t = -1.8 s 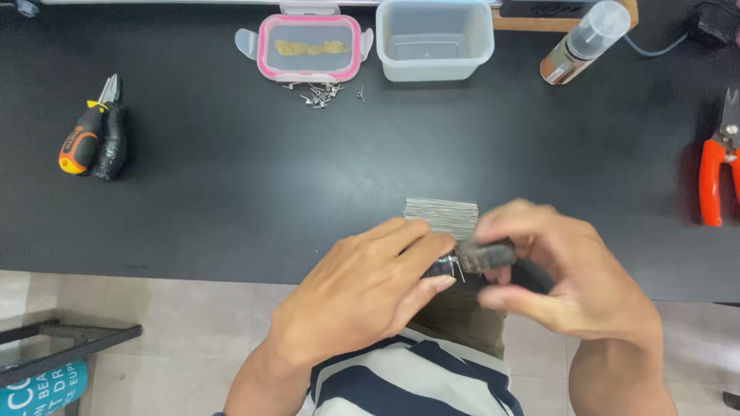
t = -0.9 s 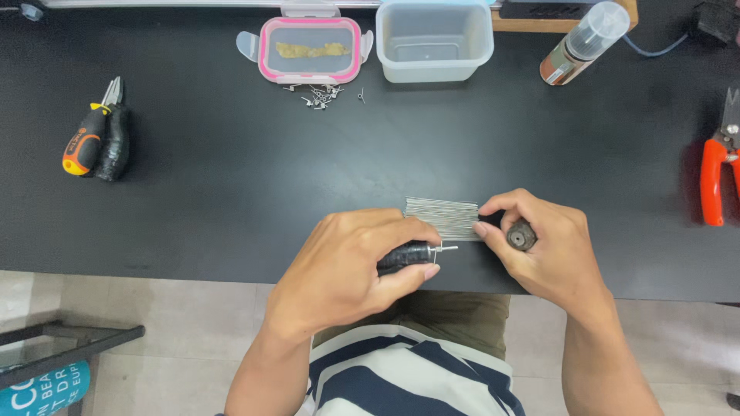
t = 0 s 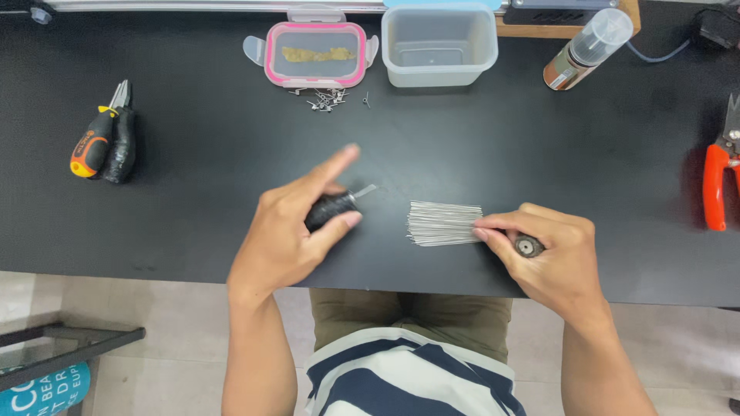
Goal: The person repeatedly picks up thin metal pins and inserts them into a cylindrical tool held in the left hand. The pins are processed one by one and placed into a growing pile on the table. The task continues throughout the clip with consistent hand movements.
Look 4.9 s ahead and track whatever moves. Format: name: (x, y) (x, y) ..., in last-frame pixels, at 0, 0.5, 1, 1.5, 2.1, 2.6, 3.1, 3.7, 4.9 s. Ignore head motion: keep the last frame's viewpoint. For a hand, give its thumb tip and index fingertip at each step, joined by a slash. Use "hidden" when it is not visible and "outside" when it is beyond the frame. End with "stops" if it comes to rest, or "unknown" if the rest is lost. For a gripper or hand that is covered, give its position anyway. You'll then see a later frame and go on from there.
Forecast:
black taped tool with metal rod tip: (331, 209) (396, 282) (409, 300) (414, 304) (425, 273) (433, 275) (459, 288) (447, 274) (448, 266)
gray-headed cylindrical winding tool: (527, 245) (589, 262) (552, 262) (552, 263) (518, 276) (503, 275) (506, 278) (505, 270) (490, 257)
thin metal pin: hidden (483, 287) (462, 303) (464, 299) (467, 246) (466, 259) (489, 303) hidden (462, 261)
left hand: (356, 218)/(352, 153) (420, 305)/(449, 266) (433, 333)/(470, 296) (439, 336)/(465, 305) (461, 293)/(468, 253) (461, 296)/(468, 252) (467, 300)/(483, 257) (453, 288)/(497, 250) (448, 275)/(481, 209)
right hand: (477, 226)/(478, 226) (515, 264)/(520, 261) (489, 270)/(487, 271) (486, 274)/(485, 269) (501, 298)/(529, 273) (492, 291)/(523, 268) (541, 313)/(502, 233) (541, 235)/(539, 287) (508, 231)/(534, 269)

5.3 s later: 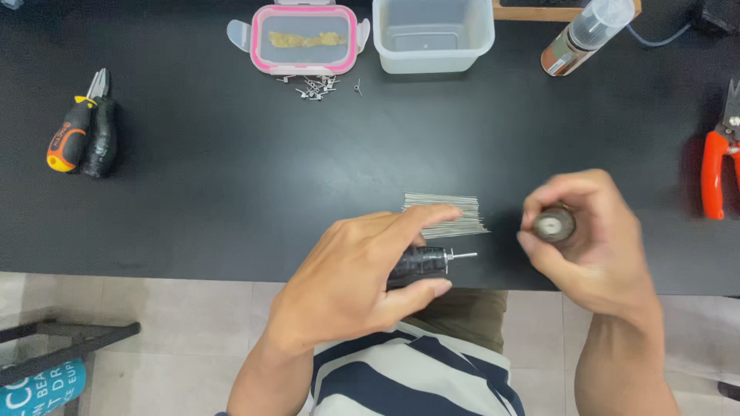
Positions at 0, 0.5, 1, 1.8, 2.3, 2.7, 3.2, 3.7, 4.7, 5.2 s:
black taped tool with metal rod tip: (419, 262) (403, 252) (299, 188) (396, 273) (417, 295) (416, 296) (418, 268) (430, 264) (442, 266) (447, 265)
gray-headed cylindrical winding tool: (553, 224) (527, 228) (519, 235) (600, 241) (565, 255) (565, 255) (513, 247) (495, 264) (502, 259) (497, 251)
thin metal pin: (447, 260) (439, 246) hidden hidden hidden hidden hidden hidden hidden hidden
thin metal pin: hidden hidden hidden (494, 263) (469, 297) (468, 298) (468, 234) (467, 241) (470, 269) (471, 282)
left hand: (441, 285)/(453, 217) (425, 260)/(432, 239) (312, 196)/(303, 116) (421, 297)/(452, 261) (441, 327)/(476, 283) (443, 331)/(473, 296) (449, 290)/(466, 247) (457, 284)/(470, 241) (453, 278)/(485, 252) (456, 276)/(464, 241)
right hand: (520, 230)/(543, 202) (486, 211)/(491, 213) (467, 239)/(475, 208) (523, 243)/(531, 237) (500, 262)/(499, 262) (497, 261)/(497, 260) (532, 251)/(533, 238) (493, 283)/(503, 270) (544, 228)/(513, 281) (500, 292)/(504, 225)

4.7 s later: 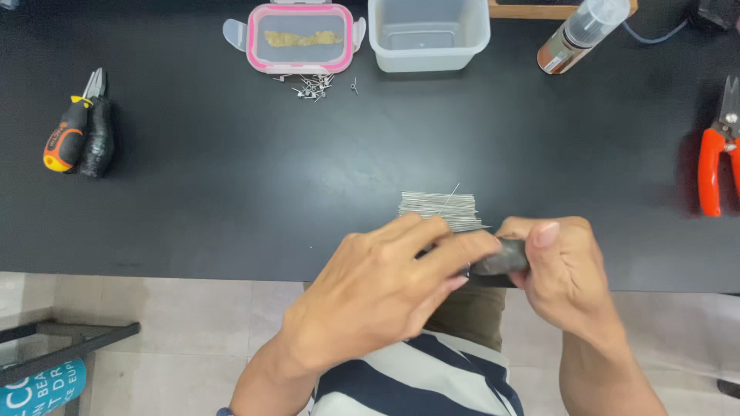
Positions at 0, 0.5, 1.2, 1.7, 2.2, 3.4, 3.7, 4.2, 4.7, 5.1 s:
black taped tool with metal rod tip: (439, 263) (445, 262) (442, 264) (424, 269) (409, 256) (356, 213) (366, 230) (412, 287) (415, 290) (415, 282)
gray-headed cylindrical winding tool: (499, 257) (495, 249) (491, 250) (499, 263) (507, 228) (528, 226) (573, 220) (565, 244) (561, 245) (545, 230)
thin metal pin: (468, 267) (469, 280) (462, 265) (451, 268) (437, 254) hidden hidden hidden hidden hidden
thin metal pin: hidden hidden hidden hidden hidden hidden (479, 216) (464, 291) (468, 286) (472, 263)
left hand: (450, 275)/(482, 250) (454, 273)/(461, 239) (450, 277)/(457, 243) (452, 302)/(456, 210) (432, 265)/(431, 247) (386, 227)/(393, 175) (399, 250)/(409, 208) (436, 319)/(477, 268) (438, 319)/(471, 288) (443, 304)/(470, 276)
right hand: (541, 225)/(511, 278) (498, 289)/(502, 223) (512, 309)/(482, 214) (496, 287)/(496, 244) (460, 247)/(453, 182) (480, 208)/(479, 208) (506, 213)/(512, 212) (499, 253)/(498, 253) (496, 254)/(496, 252) (499, 273)/(510, 204)

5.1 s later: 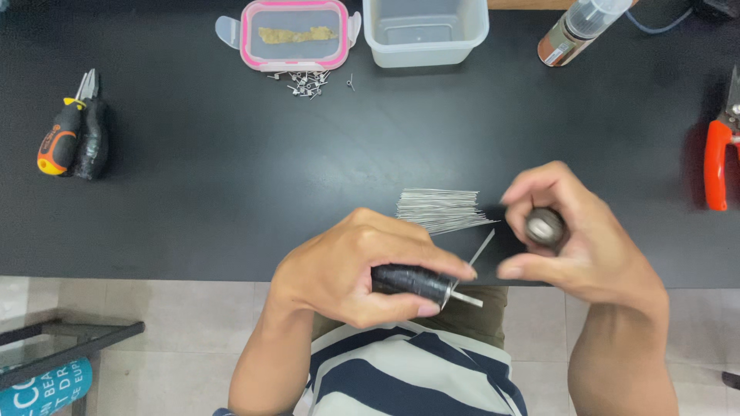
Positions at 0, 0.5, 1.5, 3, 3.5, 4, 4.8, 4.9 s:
black taped tool with metal rod tip: (413, 283) (418, 257) (424, 260) (426, 252) (431, 263) stops
gray-headed cylindrical winding tool: (545, 228) (515, 260) (494, 259) (505, 249) (527, 270) (535, 276) (531, 281) (531, 281)
thin metal pin: (471, 263) (463, 223) (455, 240) (457, 251) (470, 264) stops
left hand: (441, 305)/(468, 276) (453, 279)/(462, 235) (456, 281)/(458, 236) (462, 267)/(453, 246) (477, 286)/(477, 254) (463, 279)/(483, 250) (467, 276)/(483, 244) (466, 275)/(484, 242)
right hand: (498, 272)/(510, 202) (496, 284)/(528, 252) (488, 278)/(517, 255) (512, 249)/(514, 238) (469, 267)/(466, 259) (478, 255)/(481, 261) (483, 249)/(495, 265) (485, 245)/(495, 265)

